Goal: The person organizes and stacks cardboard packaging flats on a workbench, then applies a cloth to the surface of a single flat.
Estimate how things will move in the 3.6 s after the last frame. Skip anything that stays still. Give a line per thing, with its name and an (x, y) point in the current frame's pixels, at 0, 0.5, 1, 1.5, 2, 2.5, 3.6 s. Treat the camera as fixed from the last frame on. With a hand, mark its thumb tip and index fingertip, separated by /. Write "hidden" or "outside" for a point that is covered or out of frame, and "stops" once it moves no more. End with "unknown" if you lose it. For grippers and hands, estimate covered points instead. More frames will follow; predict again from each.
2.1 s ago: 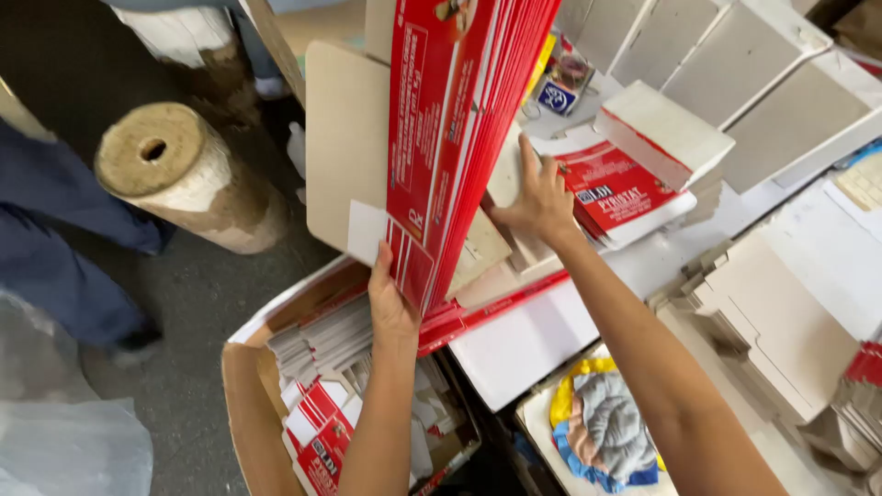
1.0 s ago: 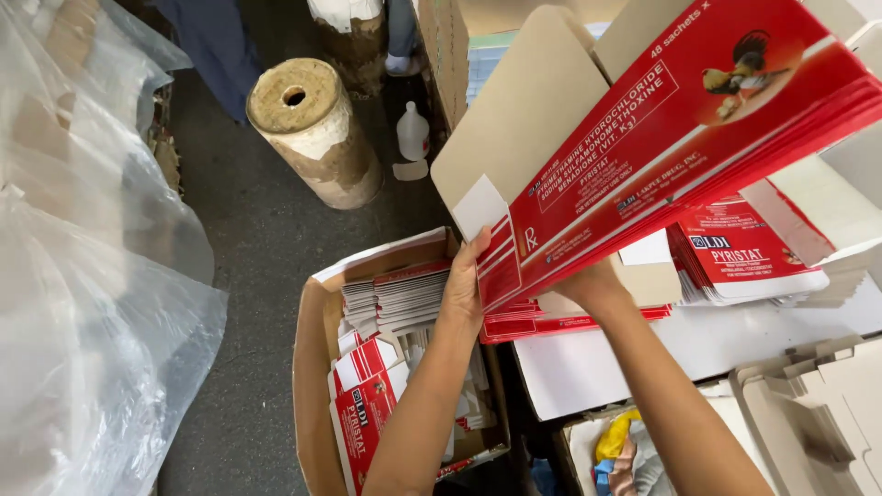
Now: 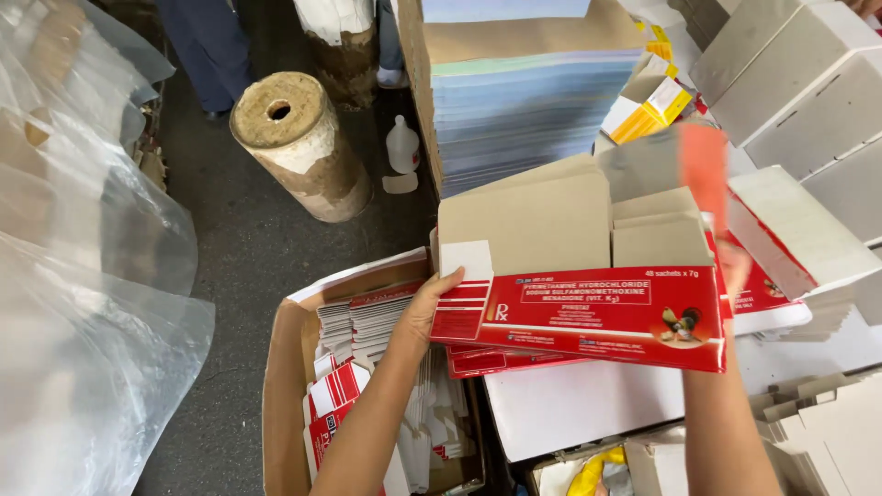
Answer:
stack of folded red cartons: (579, 282) (529, 275) (502, 286) (493, 291) (510, 296) stops
white rectangular block: (659, 468) (659, 468) (659, 468) (659, 468) outside (521, 403) (495, 244)
worn cream and red box: (675, 168) (768, 230) (601, 256) (597, 259) (595, 250) stops
left hand: (460, 269)/(476, 269) (453, 268)/(461, 265) (453, 268)/(461, 261) (455, 321)/(440, 272) (440, 324)/(423, 280) (431, 307)/(422, 268) (518, 318)/(533, 285)
right hand: (754, 269)/(749, 264) (795, 253)/(822, 179) (568, 271)/(634, 186) (564, 285)/(628, 209) outside/(701, 454) (506, 408)/(584, 296) outside

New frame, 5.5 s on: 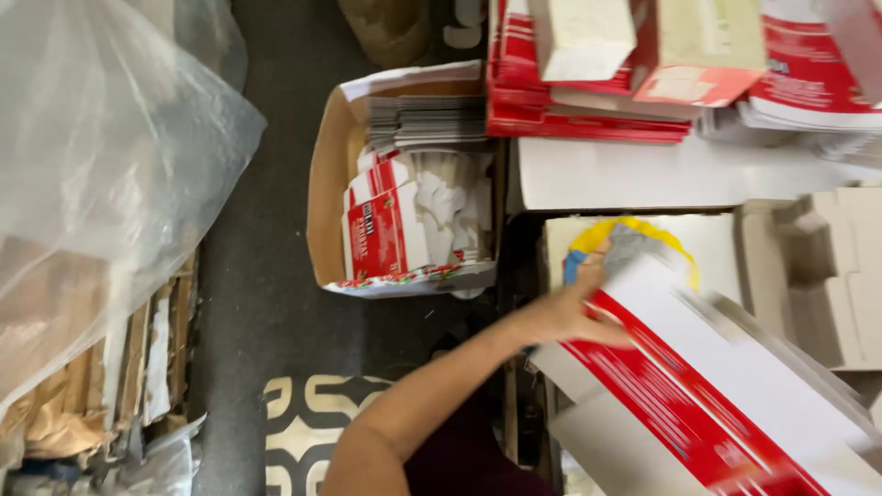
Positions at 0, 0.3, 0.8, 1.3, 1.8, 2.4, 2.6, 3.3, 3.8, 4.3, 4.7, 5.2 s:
red and white carton flat: (696, 393) (500, 304) (374, 219) (365, 214) (287, 245) (339, 251) (342, 258) (349, 216) (356, 166) stops
round yellow, grey and blue cloth: (627, 251) (627, 251) (627, 251) (627, 251) (627, 251) (627, 251) (627, 251) (608, 275) (590, 155) stops
red and white carton flat: hidden hidden hidden hidden hidden hidden outside outside (622, 464) outside (616, 489) outside
left hand: (624, 347)/(626, 292) (418, 253)/(423, 248) (309, 250)/(322, 246) (328, 251)/(329, 247) (254, 266)/(246, 251) (330, 193)/(339, 178) (362, 184)/(371, 173) (577, 328)/(609, 310) (560, 319)/(587, 295) (559, 460)/(608, 434) (609, 410)/(649, 395) (603, 416)/(642, 402)

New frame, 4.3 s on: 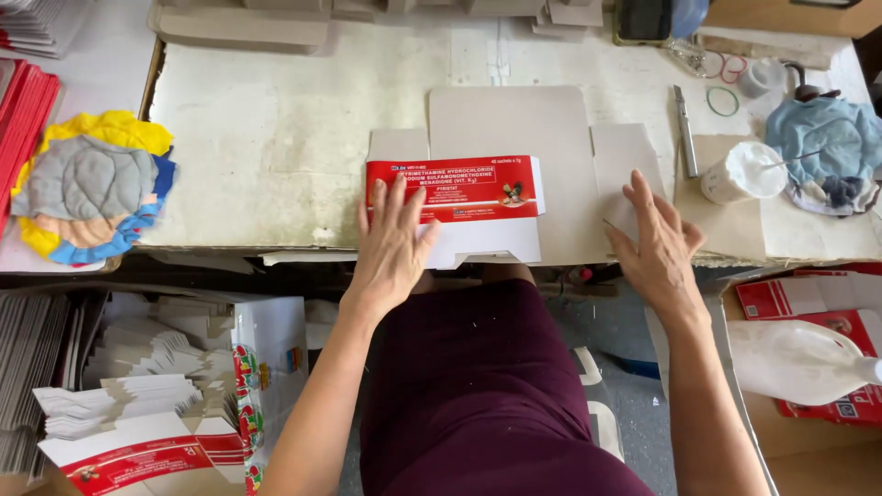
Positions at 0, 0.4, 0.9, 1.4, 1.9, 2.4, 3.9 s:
red and white carton flat: (503, 186) (477, 177) (471, 160) (466, 168) (480, 185) (473, 182) (457, 178)
left hand: (443, 233)/(419, 181) (403, 179)/(384, 139) (407, 185)/(389, 147) (411, 191)/(394, 151) (415, 193)/(410, 151) (443, 205)/(413, 158) (443, 199)/(421, 166)
right hand: (605, 233)/(632, 173) (532, 261)/(553, 185) (497, 270)/(496, 214) (497, 273)/(496, 223) (736, 221)/(723, 182) (754, 200)/(748, 161) (543, 203)/(511, 190)

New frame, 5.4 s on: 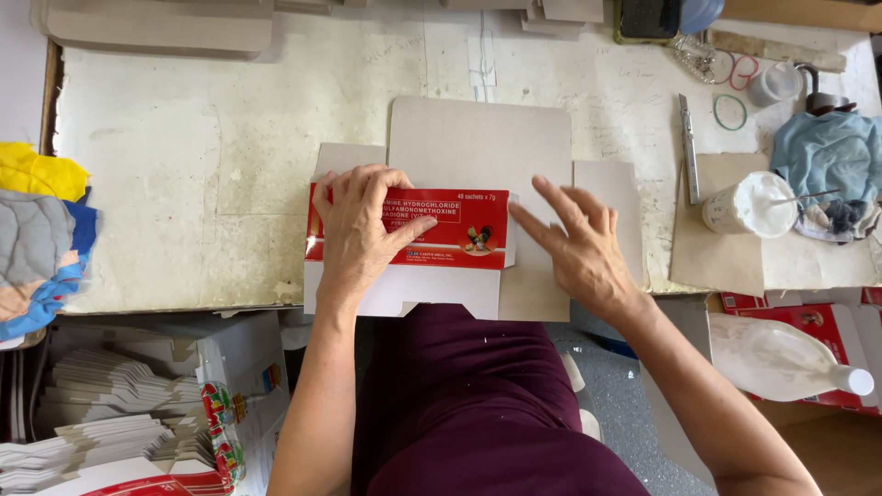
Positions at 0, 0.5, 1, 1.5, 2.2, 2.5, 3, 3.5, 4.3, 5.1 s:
red and white carton flat: (462, 218) (461, 219) (465, 222) (467, 225) (450, 226) stops
left hand: (436, 225)/(410, 189) (436, 226)/(410, 191) (439, 229)/(410, 193) (440, 233)/(412, 198) (441, 237)/(416, 201) (441, 241)/(418, 203) (440, 239)/(418, 202) (495, 343)/(480, 277) (466, 239)/(446, 201) (485, 306)/(461, 227)
right hand: (566, 232)/(513, 215) (567, 202)/(515, 193) (563, 283)/(513, 279) (645, 311)/(665, 277) (537, 313)/(559, 245) (529, 316)/(529, 256) (531, 317)/(525, 272) stops

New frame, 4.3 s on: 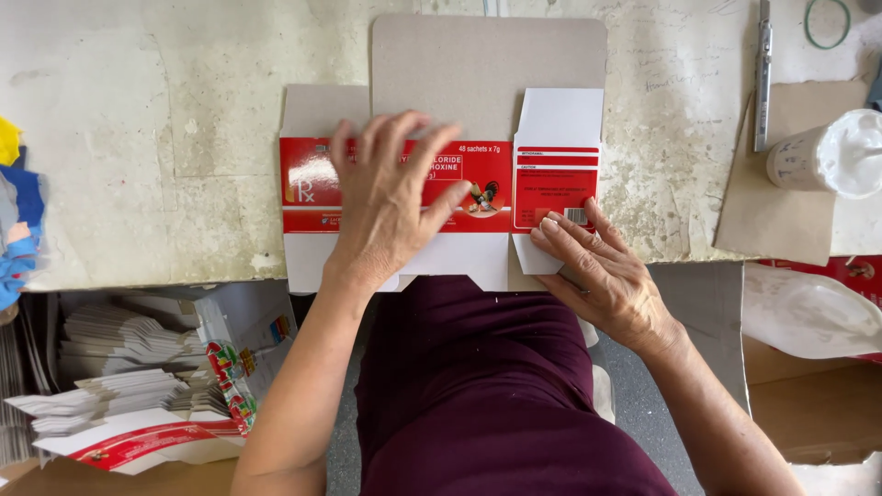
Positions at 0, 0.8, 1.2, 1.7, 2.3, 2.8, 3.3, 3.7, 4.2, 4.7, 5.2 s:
round yellow, grey and blue cloth: (16, 214) (16, 214) (16, 214) (16, 214) (16, 214) (16, 214) (16, 214) (16, 214) (16, 214) (16, 214) outside
red and white carton flat: (444, 171) (443, 170) (440, 173) (438, 172) (441, 175) (442, 177) (440, 175) (436, 167) (433, 175) (439, 172) (432, 156)
left hand: (469, 185)/(446, 138) (486, 264)/(462, 172) (502, 308)/(476, 194) (503, 306)/(475, 194) (505, 317)/(475, 195) (506, 312)/(474, 193) (420, 228)/(393, 145) (439, 204)/(372, 136) (522, 233)/(432, 141) (515, 214)/(433, 120) outside
right hand: (537, 276)/(542, 224) (538, 276)/(538, 229) (537, 278)/(534, 233) (539, 275)/(535, 246) (547, 195)/(568, 132) (525, 149)/(533, 72) (528, 150)/(546, 77) (522, 144)/(539, 72) (526, 147)/(543, 68) (523, 191)/(538, 120) (524, 184)/(547, 110)

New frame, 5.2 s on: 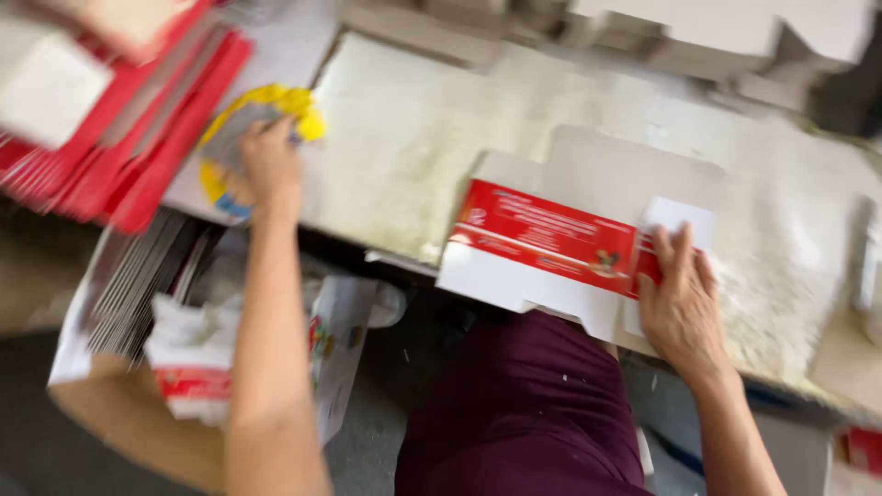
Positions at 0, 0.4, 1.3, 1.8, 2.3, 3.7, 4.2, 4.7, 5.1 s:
round yellow, grey and blue cloth: (256, 149) (576, 258) (598, 246) (581, 270) (575, 286) (407, 80) stops
red and white carton flat: (579, 237) (592, 243) (593, 236) (589, 244) (583, 239) (576, 230) (506, 155) (515, 152) (515, 152)
red and white carton flat: hidden hidden hidden hidden hidden hidden (545, 220) (526, 240) (505, 228)
left hand: (297, 144)/(293, 117) (607, 295)/(628, 269) (616, 275)/(646, 250) (604, 305)/(616, 290) (584, 320)/(594, 302) (592, 332)/(629, 293) (580, 334)/(590, 313) (489, 365)/(491, 353) (410, 267)/(409, 263)
right hand: (648, 279)/(684, 227) (659, 289)/(701, 235) (654, 282)/(708, 235) (657, 288)/(702, 238) (657, 292)/(699, 236) unknown

